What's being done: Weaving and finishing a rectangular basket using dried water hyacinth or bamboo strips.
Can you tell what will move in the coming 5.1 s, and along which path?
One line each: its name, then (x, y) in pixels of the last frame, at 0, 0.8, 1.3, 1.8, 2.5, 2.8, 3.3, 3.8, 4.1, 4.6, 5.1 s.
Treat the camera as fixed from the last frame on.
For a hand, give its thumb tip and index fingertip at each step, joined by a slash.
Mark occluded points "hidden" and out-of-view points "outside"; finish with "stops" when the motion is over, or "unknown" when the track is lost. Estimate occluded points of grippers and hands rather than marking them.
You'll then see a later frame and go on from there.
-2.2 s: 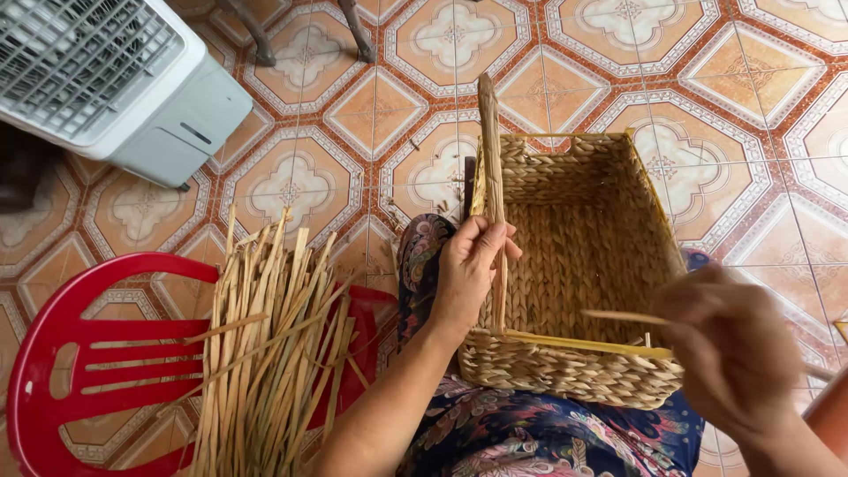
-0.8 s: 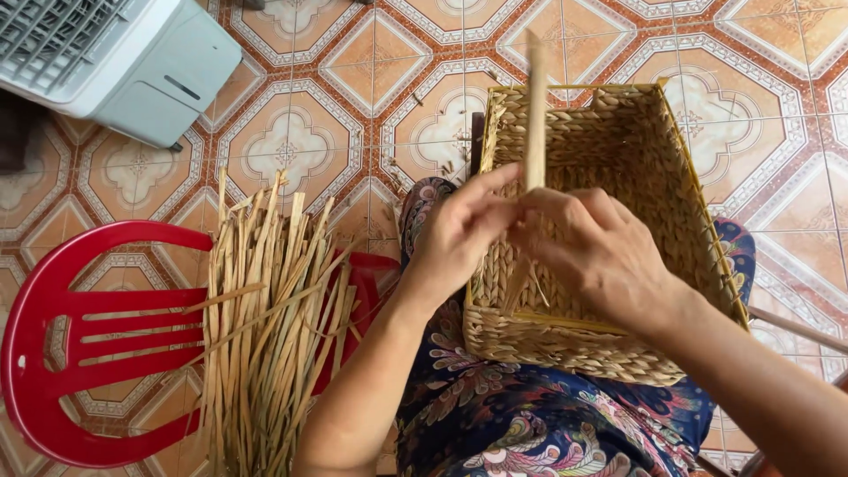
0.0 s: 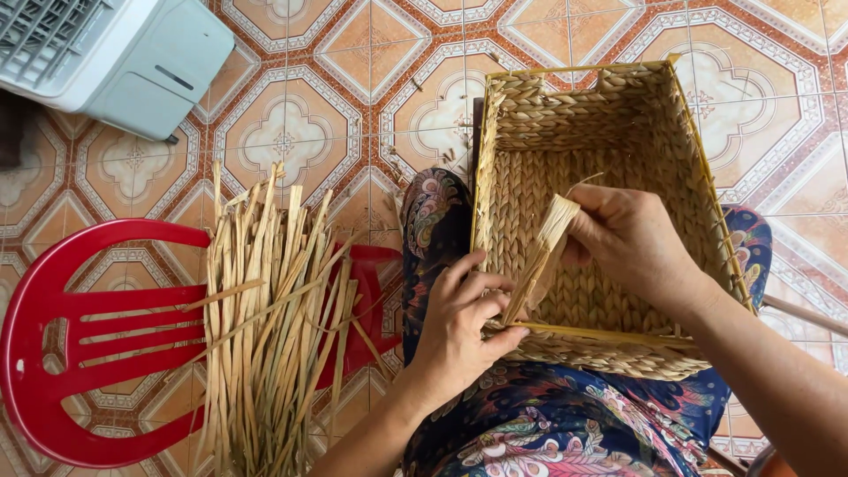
dried water hyacinth strip: (551, 232) (542, 237) (532, 242) (559, 250) (562, 266) (557, 257) (544, 257) (540, 257) (529, 273) (550, 403) (545, 418)
left hand: (523, 336)/(502, 321) (521, 330)/(501, 313) (519, 329)/(500, 305) (525, 324)/(512, 310) (525, 323)/(506, 307) (523, 325)/(509, 304) (524, 314)/(512, 305) (520, 299)/(514, 298) (515, 295)/(505, 295) (513, 295)/(503, 299) (510, 322)/(518, 311)
right hand: (560, 211)/(553, 222) (551, 219)/(545, 236) (532, 249)/(525, 260) (538, 289)/(532, 288) (535, 321)/(535, 305) (533, 314)/(530, 305) (541, 298)/(531, 289) (546, 345)/(545, 309) (542, 352)/(539, 349) (560, 368)/(528, 347) (544, 408)/(533, 389)

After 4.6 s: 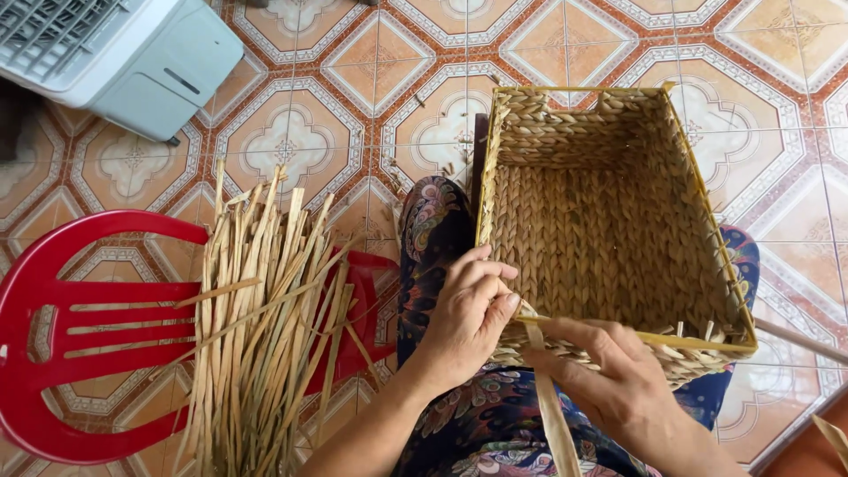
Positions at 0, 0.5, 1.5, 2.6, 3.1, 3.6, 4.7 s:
dried water hyacinth strip: (551, 404) (546, 419) (530, 181) (541, 243) (535, 250) (532, 257) (636, 411)
left hand: (516, 297)/(506, 301) (513, 324)/(521, 312) (523, 302)/(514, 301) (523, 318)/(506, 298) (527, 321)/(513, 299) (521, 311)/(514, 306) (524, 317)/(521, 305)
right hand: (561, 371)/(531, 348) (545, 408)/(535, 389) (524, 200)/(516, 172) (553, 223)/(554, 236) (535, 265)/(526, 275) (544, 302)/(545, 298) (599, 403)/(583, 378)

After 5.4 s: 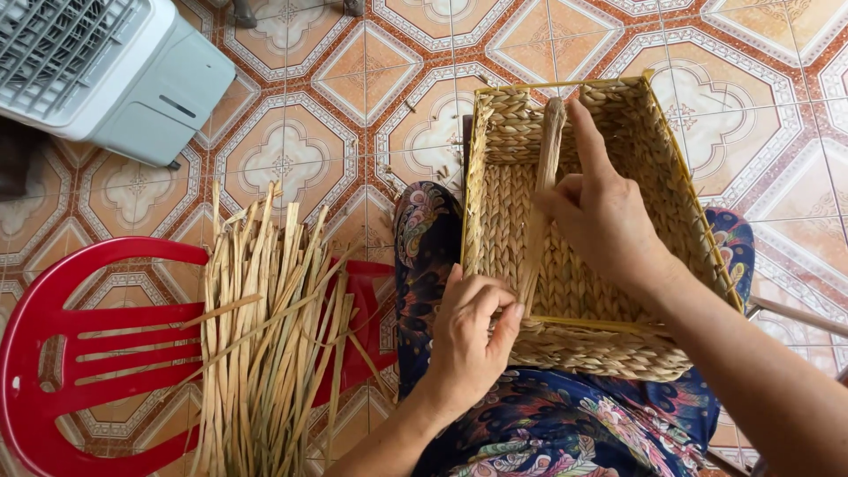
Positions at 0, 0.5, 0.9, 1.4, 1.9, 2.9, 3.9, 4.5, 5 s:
dried water hyacinth strip: (542, 205) (550, 247) (538, 257) (530, 288) (534, 295) (676, 375) (560, 342) (579, 372) (627, 310)
left hand: (519, 306)/(510, 310) (522, 325)/(508, 316) (525, 324)/(508, 305) (530, 327)/(517, 313) (524, 308)/(512, 302) (519, 320)/(535, 312) (536, 327)/(543, 319) (547, 343)/(557, 323) (570, 342)/(576, 316)
right hand: (544, 196)/(544, 137) (560, 226)/(549, 241) (545, 232)/(528, 234) (537, 272)/(539, 284) (537, 372)/(537, 355) (609, 354)/(590, 337) (584, 360)/(576, 344) (606, 418)/(606, 392) (651, 317)/(604, 292)

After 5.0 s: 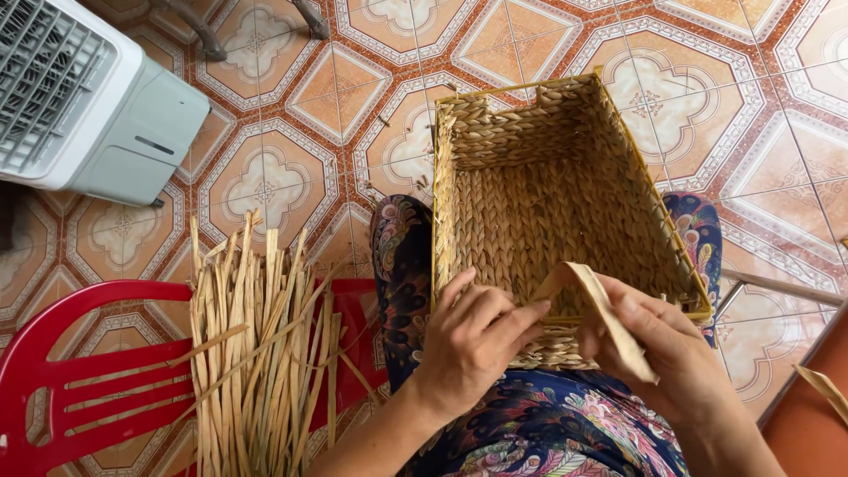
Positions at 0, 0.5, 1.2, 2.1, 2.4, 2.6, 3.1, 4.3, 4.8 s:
dried water hyacinth strip: (596, 298) (549, 329) (559, 359) (564, 316) (554, 343) (561, 353) (608, 312) (575, 351) (610, 311)
left hand: (543, 336)/(544, 311) (542, 324)/(552, 296) (529, 331)/(535, 318) (555, 323)/(541, 321) (532, 334)/(541, 319) (537, 333)/(550, 313) (538, 322)/(548, 322) (554, 335)/(561, 313) (556, 326)/(586, 300)
right hand: (618, 303)/(574, 283) (552, 355)/(553, 308) (588, 392)/(589, 372) (573, 365)/(575, 321) (577, 350)/(567, 361) (574, 389)/(584, 381) (639, 336)/(599, 313) (592, 381)/(596, 362) (644, 339)/(607, 300)

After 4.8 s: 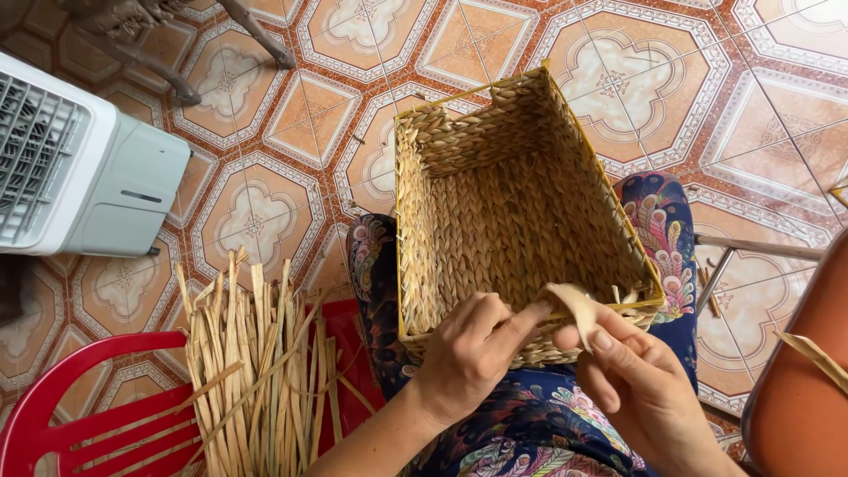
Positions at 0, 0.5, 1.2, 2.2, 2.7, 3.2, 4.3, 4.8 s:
dried water hyacinth strip: (575, 305) (552, 338) (551, 333) (571, 325) (567, 325) (566, 280) (557, 304) (561, 306)
left hand: (523, 327)/(545, 298) (547, 325)/(540, 335) (546, 329)/(537, 322) (543, 320)/(540, 313) (543, 327)/(565, 292) (566, 299)/(565, 293) (572, 328)/(543, 295) (576, 329)/(559, 276)
right hand: (609, 328)/(572, 294) (550, 366)/(567, 326) (564, 365)/(578, 328) (595, 357)/(596, 332) (590, 342)/(589, 342) (601, 293)/(559, 261) (573, 297)/(564, 284) (576, 309)/(576, 302)

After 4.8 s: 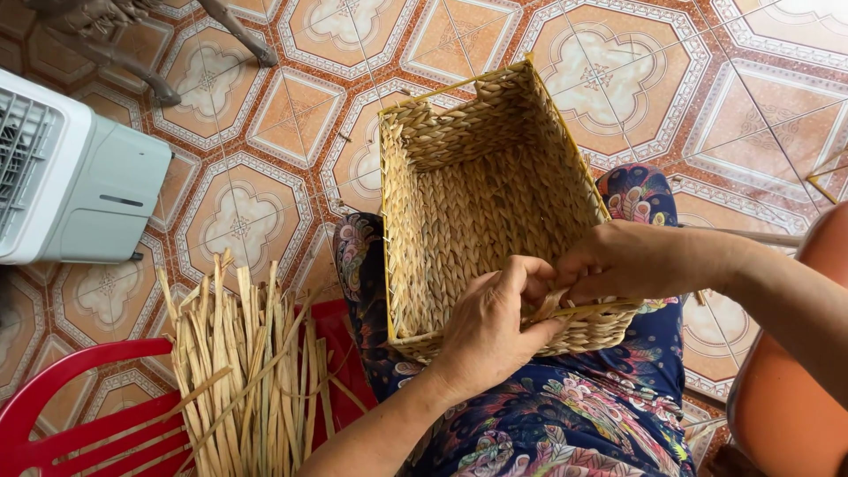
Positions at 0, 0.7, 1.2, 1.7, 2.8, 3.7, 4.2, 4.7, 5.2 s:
rectangular woven basket: (497, 216) (492, 218) (495, 217) (496, 215) (493, 216) (499, 235) (501, 233) (502, 239) (501, 242)
dried water hyacinth strip: (549, 303) (542, 299) (543, 303) (547, 305) (554, 313) (561, 317) (536, 312) (529, 309) (530, 304)
metal scissors: hidden hidden hidden hidden hidden outside outside outside (824, 431)
left hand: (563, 325)/(545, 273) (556, 328)/(539, 288) (554, 324)/(527, 309) (557, 331)/(537, 310) (536, 327)/(542, 308) (555, 312)/(552, 308) (541, 312)/(513, 321) stops
right hand: (563, 305)/(564, 297) (557, 289)/(546, 283) (556, 298)/(548, 286) (567, 310)/(550, 313) (569, 344)/(573, 332) (605, 311)/(608, 285) outside outside (799, 430)/(813, 414)

